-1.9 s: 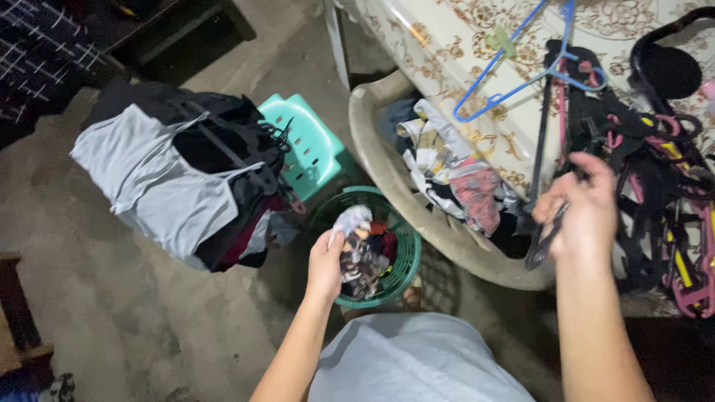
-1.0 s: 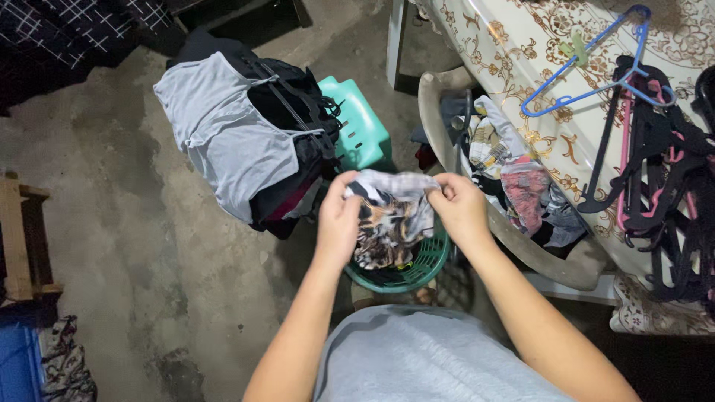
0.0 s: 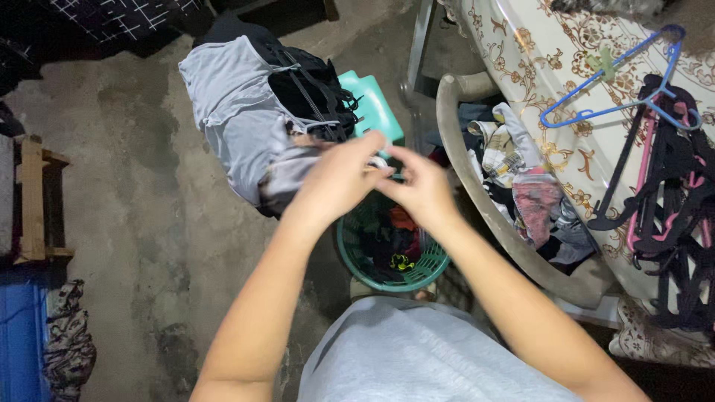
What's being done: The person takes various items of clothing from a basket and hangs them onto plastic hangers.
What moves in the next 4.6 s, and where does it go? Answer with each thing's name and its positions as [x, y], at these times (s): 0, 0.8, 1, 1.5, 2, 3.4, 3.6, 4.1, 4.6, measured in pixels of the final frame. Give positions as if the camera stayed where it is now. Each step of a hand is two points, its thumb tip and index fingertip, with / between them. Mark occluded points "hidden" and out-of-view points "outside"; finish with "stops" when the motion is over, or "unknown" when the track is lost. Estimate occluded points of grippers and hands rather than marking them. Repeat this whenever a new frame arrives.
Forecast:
animal-print top: [304, 170] [429, 168] [420, 173] [405, 193] [357, 165] [410, 145] [397, 152] [367, 149] [274, 175]
black plastic hanger: [411, 128] [580, 105] [576, 115] [532, 174] [487, 188] [408, 109] [394, 101] [359, 87] [266, 131]
left hand: [381, 167]/[375, 141] [328, 177]/[353, 168] [333, 161]/[343, 165] [342, 142]/[353, 133] [349, 147]/[371, 131] [351, 140]/[340, 141] [347, 131]/[336, 128] [283, 133]/[301, 113] [149, 186]/[101, 164]
right hand: [384, 188]/[393, 157] [535, 141]/[538, 149] [535, 147]/[540, 158] [494, 199]/[502, 209] [530, 212]/[528, 193] [521, 130]/[506, 101] [519, 179]/[488, 141] [457, 104]/[447, 90] [327, 135]/[322, 121]

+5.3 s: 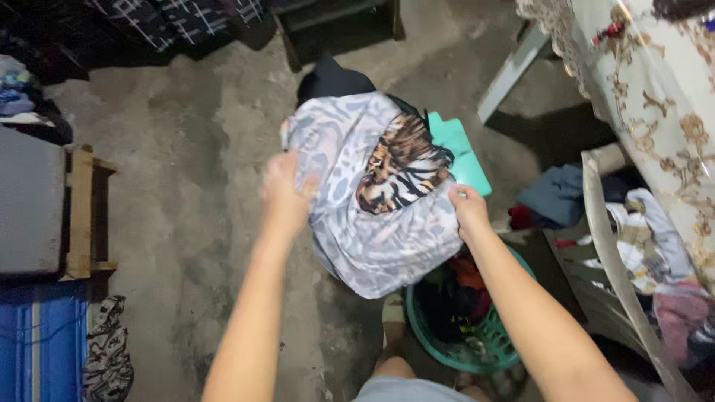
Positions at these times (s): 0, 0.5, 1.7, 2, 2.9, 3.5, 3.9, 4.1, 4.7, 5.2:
black long-sleeved top: hidden hidden hidden [482, 288] [450, 321] [468, 271] [514, 325] outside [565, 386] [579, 400]
green laundry basket: [469, 313] [469, 313] [478, 288] [481, 290] [478, 293] [469, 288] [495, 322] stops
left hand: [315, 179]/[297, 153] [393, 280]/[387, 259] [420, 316]/[421, 300] [421, 313]/[421, 296] [422, 326]/[423, 313] [417, 315]/[412, 297] [455, 322]/[448, 314] [454, 349]/[490, 328] [536, 385]/[541, 367] outside
right hand: [450, 187]/[448, 187] [497, 339]/[497, 333] [468, 273]/[462, 269] [492, 276]/[490, 274] [446, 268]/[446, 266] [480, 287]/[486, 278] [575, 379]/[572, 359] outside [605, 391]/[610, 388] [606, 381]/[611, 347]

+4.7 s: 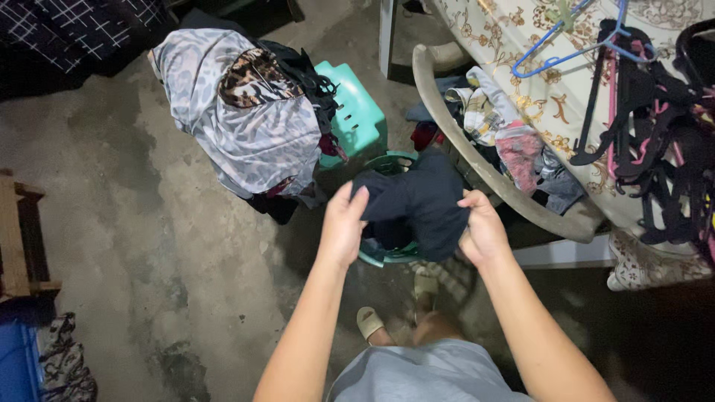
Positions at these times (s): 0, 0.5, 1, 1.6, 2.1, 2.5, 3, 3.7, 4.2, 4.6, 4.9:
black long-sleeved top: [413, 203] [391, 182] [412, 136] [408, 157] [420, 192] [407, 178] [416, 174] [397, 189] [388, 172] [395, 145] [417, 144]
black plastic hanger: [598, 98] [598, 98] [598, 98] [598, 98] [598, 98] [596, 103] [645, 114] [414, 102] [356, 82] [445, 34] [465, 33]
left hand: [371, 192]/[379, 183] [437, 160]/[455, 144] [364, 134]/[337, 107] [376, 137]/[397, 137] [401, 174]/[410, 168] [388, 167]/[401, 169] [398, 168]/[397, 162] [391, 153]/[394, 153] [382, 178]/[357, 141] [323, 150]/[331, 125] [357, 134]/[361, 132]
right hand: [458, 210]/[459, 204] [422, 173]/[419, 146] [458, 106]/[452, 95] [432, 138]/[414, 142] [464, 180]/[453, 168] [603, 117]/[625, 105] [655, 120]/[685, 105] [410, 143]/[410, 129] [386, 125]/[386, 133] [454, 91]/[459, 89] [475, 101]/[482, 98]

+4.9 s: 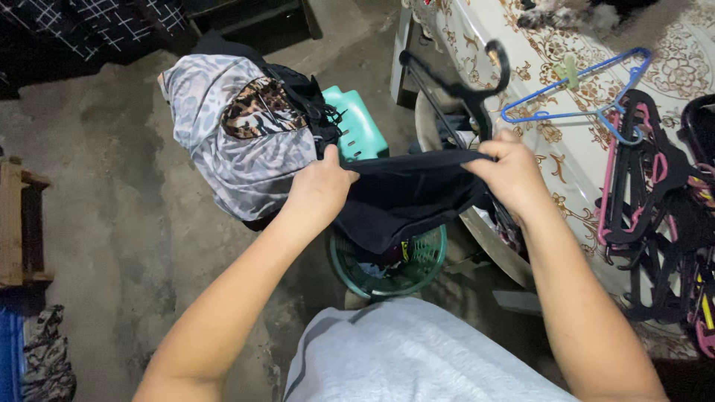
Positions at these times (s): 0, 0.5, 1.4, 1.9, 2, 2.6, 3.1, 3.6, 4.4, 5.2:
black long-sleeved top: [404, 199] [372, 199] [388, 197] [381, 205] [388, 200] [405, 199] [406, 171] [425, 183] [414, 189] [388, 170]
black plastic hanger: [464, 98] [533, 181] [486, 122] [398, 151] [393, 151] [379, 125] [397, 131] [419, 140] [424, 144] [375, 130]
left hand: [346, 182]/[352, 179] [350, 150]/[352, 150] [409, 161]/[405, 143] [347, 175]/[332, 173] [344, 175]/[328, 173] [343, 148]/[330, 139] [294, 147]/[310, 126] [313, 147]/[298, 110] [335, 168]/[327, 151] [292, 159]/[283, 153]
right hand: [466, 166]/[473, 163] [563, 233]/[545, 225] [417, 205]/[411, 196] [463, 166]/[461, 152] [490, 157]/[486, 131] [524, 219]/[499, 192] [481, 149]/[489, 131] [485, 149]/[500, 135] [484, 149]/[492, 132] [487, 147]/[487, 135]

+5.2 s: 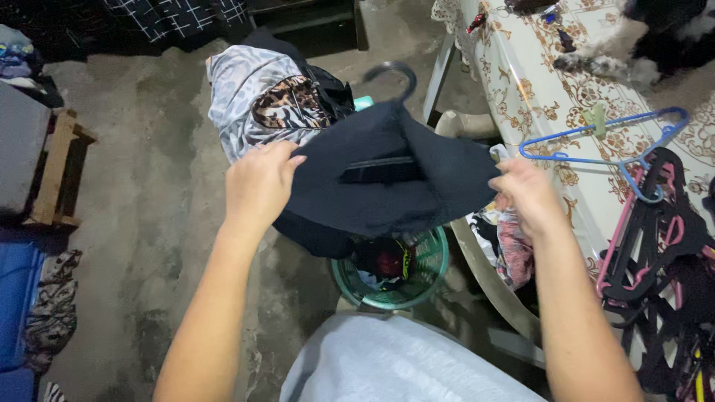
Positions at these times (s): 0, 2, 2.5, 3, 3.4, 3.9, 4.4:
black long-sleeved top: [385, 184] [236, 86] [316, 93] [305, 160] [241, 225] stops
black plastic hanger: [385, 145] hidden hidden [371, 131] [365, 142] [365, 142] hidden
left hand: [301, 158]/[294, 151] [198, 246]/[198, 240] [204, 174]/[203, 172] [213, 172]/[216, 173] [213, 221]/[206, 219] [276, 284]/[270, 277] [347, 273]/[347, 266]
right hand: [496, 181]/[497, 170] outside [377, 92]/[379, 91] [376, 175]/[372, 176] [398, 252]/[397, 255] [400, 310]/[401, 310] [402, 278]/[413, 277]

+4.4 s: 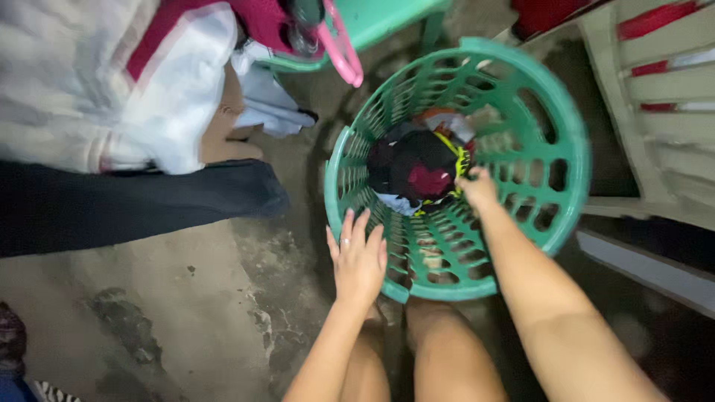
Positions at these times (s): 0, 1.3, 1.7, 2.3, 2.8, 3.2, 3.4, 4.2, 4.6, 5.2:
green laundry basket: [458, 173] [448, 153] [448, 156] [447, 160] [457, 156] [472, 184] [457, 169] [503, 197] stops
black garment with neon yellow trim: [436, 162] [512, 148] [504, 139] [484, 181] [480, 175] stops
dark brown garment: [400, 156] [400, 156] [400, 156] [400, 156] [405, 149] [444, 180] [454, 190] [548, 310] outside [551, 216]
crimson garment: [428, 181] [481, 146] [454, 136] [461, 135] stops
left hand: [381, 244]/[377, 230] [379, 232]/[377, 222] [380, 234]/[379, 225] [381, 239]/[378, 225] [387, 241]/[383, 228] [391, 245]/[389, 234] [384, 247]/[382, 235] [412, 322]/[476, 294] outside/[522, 396] [577, 370]/[457, 348]
right hand: [454, 178]/[470, 170] [538, 155]/[563, 136] [534, 151]/[540, 143] [520, 176]/[523, 163] [410, 176]/[389, 159] [457, 200]/[459, 195] [467, 209]/[472, 194] [693, 359]/[618, 306] outside outside

